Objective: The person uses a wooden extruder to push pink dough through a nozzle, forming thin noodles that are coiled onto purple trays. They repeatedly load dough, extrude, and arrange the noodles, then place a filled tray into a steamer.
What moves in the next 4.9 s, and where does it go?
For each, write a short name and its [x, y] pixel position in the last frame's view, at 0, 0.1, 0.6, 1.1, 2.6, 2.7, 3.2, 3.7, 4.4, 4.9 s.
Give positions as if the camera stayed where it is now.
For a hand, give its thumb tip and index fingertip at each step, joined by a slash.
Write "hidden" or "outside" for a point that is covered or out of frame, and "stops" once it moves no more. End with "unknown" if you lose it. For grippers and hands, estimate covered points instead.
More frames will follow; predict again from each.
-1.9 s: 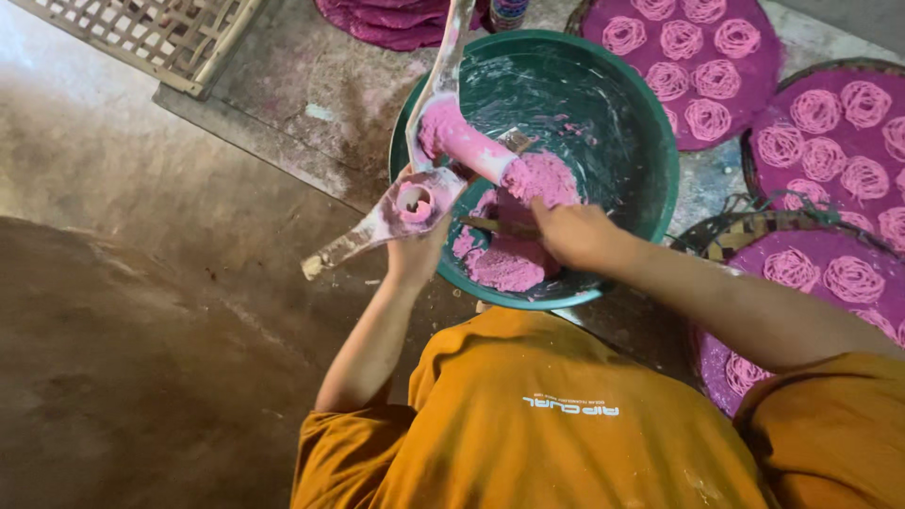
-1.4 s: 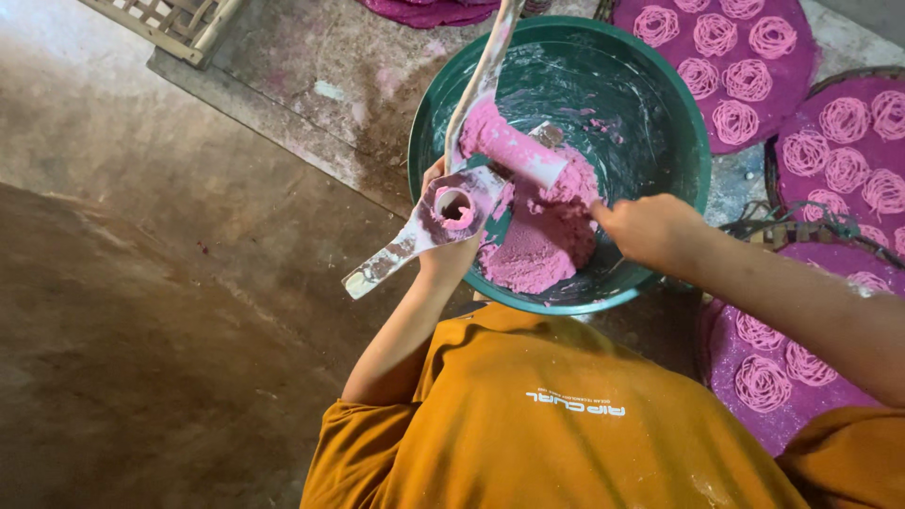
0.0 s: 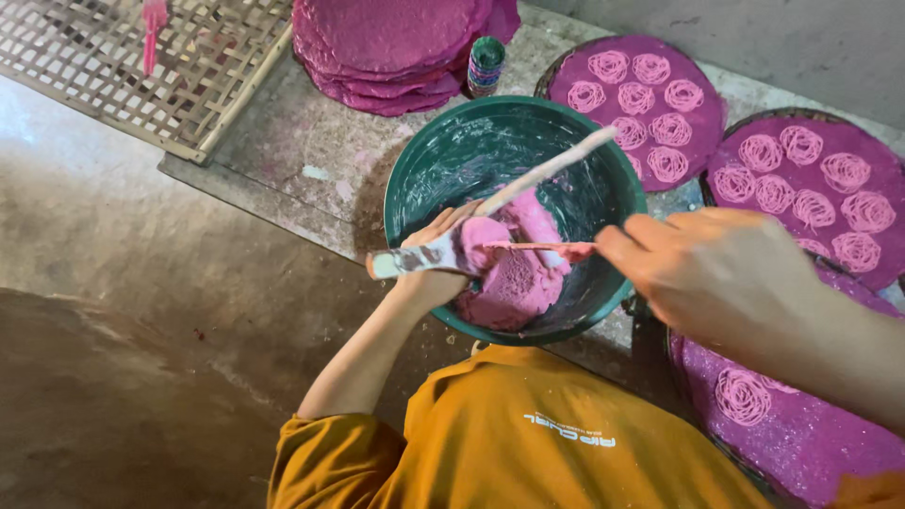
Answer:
wooden extruder barrel with nozzle: [470, 249] [476, 250] [449, 251] [417, 217] [682, 366] [710, 396] [745, 408] outside [794, 450] [768, 395]
wooden extruder plunger: [520, 191] [537, 198] [506, 177] [443, 141] outside [878, 483] [832, 453] outside [870, 462] [841, 395]
dough spatula: [544, 247] [525, 252] [538, 228] [546, 202] [548, 254] stops
woven tray with purple liner: [785, 389] [785, 389] [785, 389] [785, 389] [785, 389] [785, 389] [785, 389] [749, 363] [813, 374] [813, 374]
left hand: [496, 258]/[490, 213] [510, 259]/[501, 207] [475, 231]/[471, 178] [454, 214]/[428, 168] [702, 412]/[712, 366] [732, 440]/[752, 396] [760, 444]/[778, 423] [640, 356]/[633, 317] [767, 304]/[842, 301] [750, 274]/[768, 273]
right hand: [622, 270]/[602, 255] [576, 264]/[565, 250] [607, 242]/[599, 231] [586, 240]/[569, 211] [890, 429]/outside [845, 493]/outside outside/[798, 454] outside outside/[809, 495] [880, 456]/[804, 480]

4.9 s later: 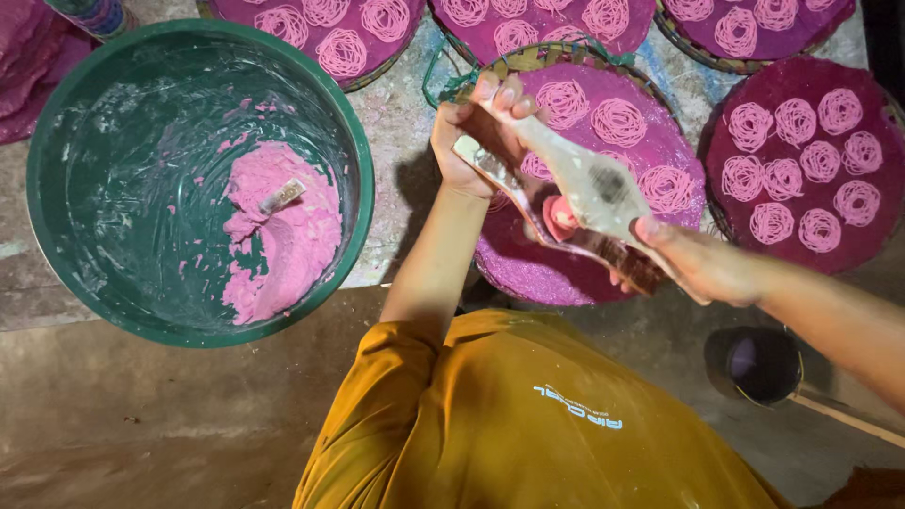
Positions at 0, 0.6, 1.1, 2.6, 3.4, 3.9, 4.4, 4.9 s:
wooden extruder barrel with nozzle: [546, 222] [558, 214] [554, 187] [619, 227] [650, 185] [689, 236] [694, 222] [695, 210]
wooden extruder plunger: [600, 188] [610, 184] [603, 167] [658, 203] [697, 182] [731, 220] [722, 206] [729, 197]
left hand: [467, 113]/[481, 102] [474, 99]/[488, 100] [499, 142]/[527, 153] [540, 91]/[562, 112] [566, 207]/[570, 165] [614, 104]/[641, 134] [615, 99]/[637, 126] [611, 99]/[654, 115]
right hand: [653, 223]/[618, 271] [651, 218]/[643, 276] [646, 201]/[620, 234] [694, 237]/[680, 287] [728, 222]/[694, 249] [763, 251]/[737, 304] [759, 244]/[732, 278] [773, 237]/[753, 271]

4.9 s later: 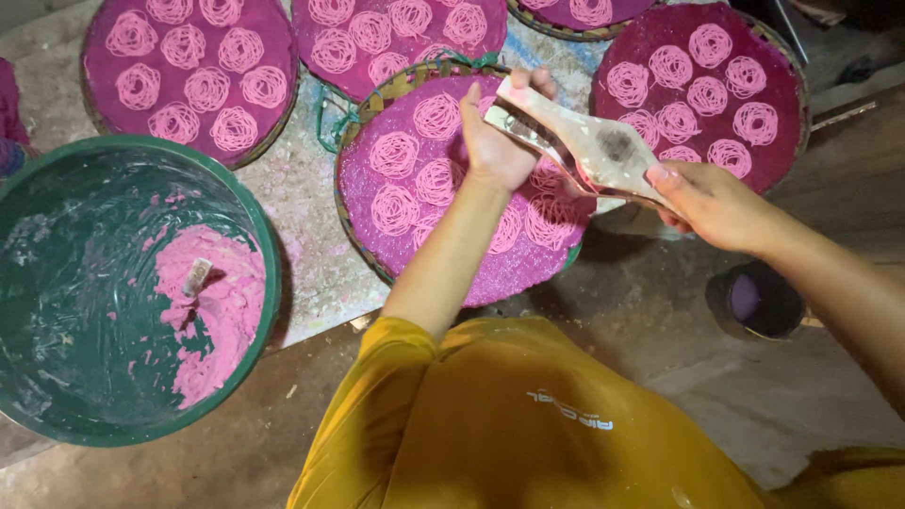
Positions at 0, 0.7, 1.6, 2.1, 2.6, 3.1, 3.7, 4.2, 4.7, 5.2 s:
wooden extruder barrel with nozzle: [573, 170] [587, 137] [305, 219] [305, 239] stops
wooden extruder plunger: [608, 148] [634, 130] [317, 226] [298, 279] stops
woven tray with purple liner: [464, 184] [464, 184] [464, 184] [471, 188] [473, 176] [473, 168] [463, 163] stops
left hand: [480, 92]/[520, 94] [435, 214]/[431, 176] [127, 354]/[131, 338] [364, 129]/[365, 114] [363, 118]/[355, 105] [353, 126]/[344, 124] [278, 123]/[263, 105] outside [25, 140]/outside [6, 134]/outside
right hand: [656, 173]/[659, 210] [664, 183]/[622, 190] [333, 246]/[344, 201] [539, 242]/[553, 230] [551, 252]/[553, 237] [549, 231]/[549, 211] [590, 186]/[604, 162] unknown

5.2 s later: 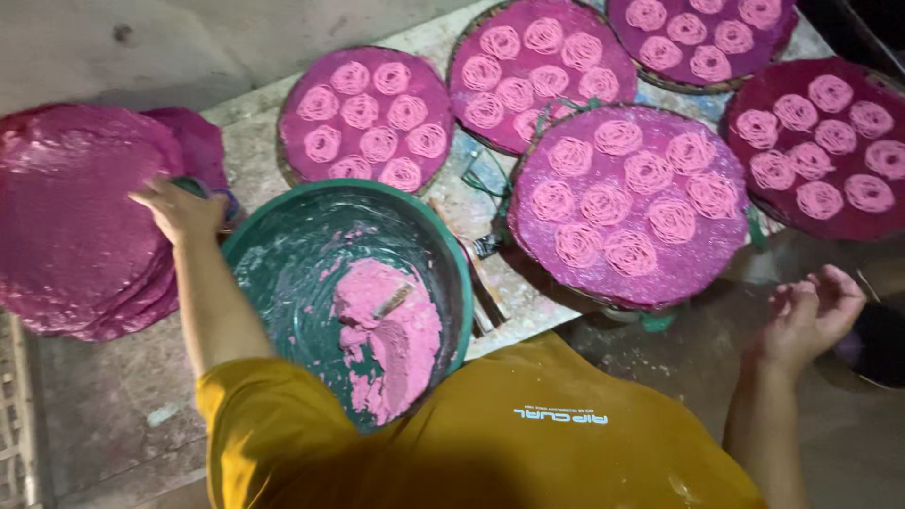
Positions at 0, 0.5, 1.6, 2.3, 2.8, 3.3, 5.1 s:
woven tray with dark magenta liner: [820, 146] [820, 146] [820, 146] [820, 146] [834, 143] [873, 142] [643, 189]
small dark green cup: [190, 189] [600, 244] [593, 283] [704, 241] [716, 240] [716, 240] hidden
left hand: [231, 185]/[142, 162] [590, 283]/[621, 179] [575, 140]/[550, 93] [529, 111]/[518, 88] [442, 121]/[439, 100] [471, 135]/[464, 112] [231, 161]/[199, 134]
right hand: [802, 288]/[828, 276] [608, 246]/[609, 223] [611, 272]/[612, 258] [729, 227]/[731, 218] [845, 229]/[857, 224] [901, 211]/outside unknown

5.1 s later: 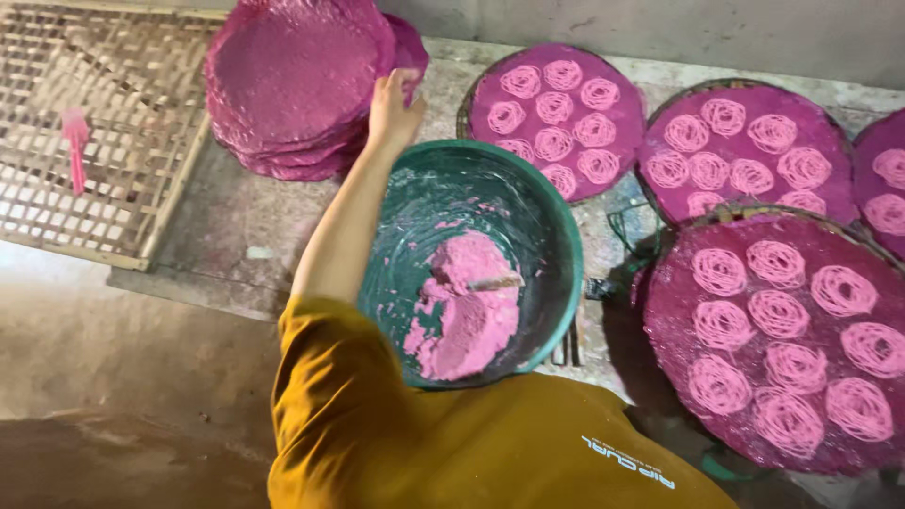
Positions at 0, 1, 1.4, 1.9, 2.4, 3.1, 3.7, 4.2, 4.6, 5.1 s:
woven tray with purple liner: [554, 122] [554, 122] [554, 122] [554, 122] [554, 122] [554, 122] [557, 120] [563, 89] [568, 54] [757, 72]
small purple cup: hidden [407, 93] [733, 285] [770, 426] [795, 441] outside stops
small light green cup: hidden hidden hidden [736, 242] [726, 222] stops
small blue cup: hidden hidden hidden [765, 429] [745, 433] stops
left hand: [430, 99]/[421, 64] [429, 118]/[393, 64] [700, 317]/[772, 230] [719, 261]/[739, 211] [713, 244]/[726, 196] [484, 121]/[473, 109] [491, 120]/[479, 126] [494, 68]/[477, 41] [473, 68]/[466, 41] [587, 86]/[595, 68]

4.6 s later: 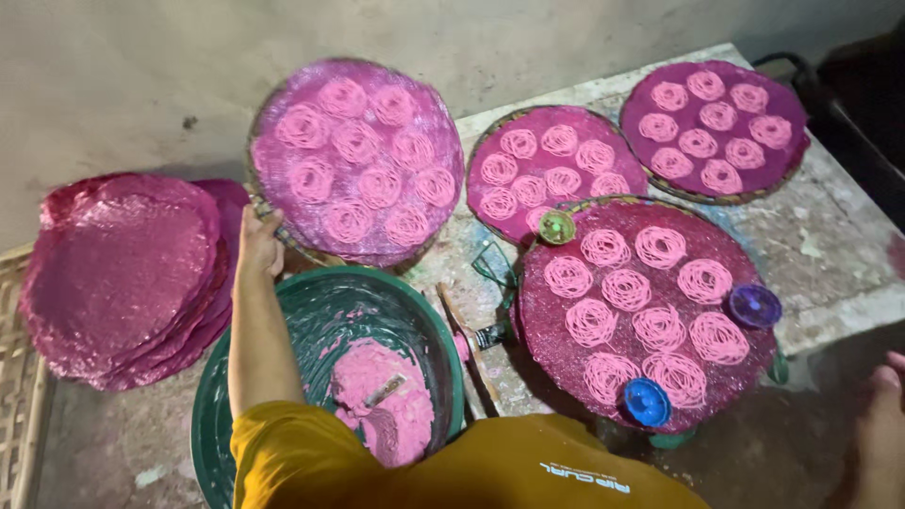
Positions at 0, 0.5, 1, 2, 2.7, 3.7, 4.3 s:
woven tray with purple liner: [355, 163] [490, 127] [700, 271] [662, 302] stops
green rope sling: [493, 269] [493, 269] [493, 269] [493, 269] [493, 269] [528, 178] [503, 178]
left hand: [286, 201]/[270, 183] [383, 180]/[384, 162] [530, 267]/[542, 245] [516, 281]/[527, 280] [496, 278]/[491, 279] [525, 180]/[536, 178] [502, 182]/[510, 183]
right hand: [863, 376]/[867, 364] [776, 270]/[772, 248] [840, 341]/[839, 279] [767, 367]/[768, 340] [779, 375]/[824, 339] [760, 381]/[832, 382] [731, 387]/[728, 351]

